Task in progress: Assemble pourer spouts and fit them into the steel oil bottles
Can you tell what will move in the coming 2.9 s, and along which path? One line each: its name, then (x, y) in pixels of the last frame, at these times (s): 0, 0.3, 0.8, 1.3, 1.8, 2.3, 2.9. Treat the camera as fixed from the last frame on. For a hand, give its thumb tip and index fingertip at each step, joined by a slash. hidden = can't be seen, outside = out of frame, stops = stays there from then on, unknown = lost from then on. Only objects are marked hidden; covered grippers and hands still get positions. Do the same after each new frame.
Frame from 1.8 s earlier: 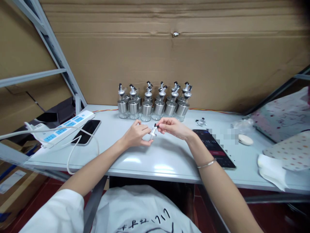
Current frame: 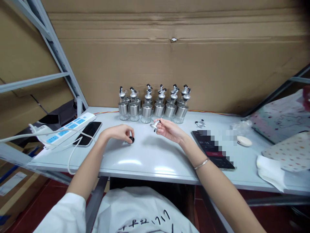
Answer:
silver pourer spout: (155, 125) (156, 124) (154, 121) (156, 121) (159, 118) (159, 119) (155, 122)
black rubber stopper: (132, 139) (140, 127) (144, 123) (149, 122) (154, 118) (154, 120) (153, 123)
left hand: (132, 143)/(132, 139) (141, 130)/(138, 129) (143, 117)/(143, 127) (147, 116)/(150, 126) (151, 112)/(152, 122) (149, 119)/(150, 125) (152, 126)/(154, 120)
right hand: (158, 119)/(155, 122) (158, 118)/(156, 122) (159, 120)/(156, 119) (161, 120)/(160, 119) (163, 118)/(161, 118) (162, 119)/(161, 119) (158, 120)/(157, 119)

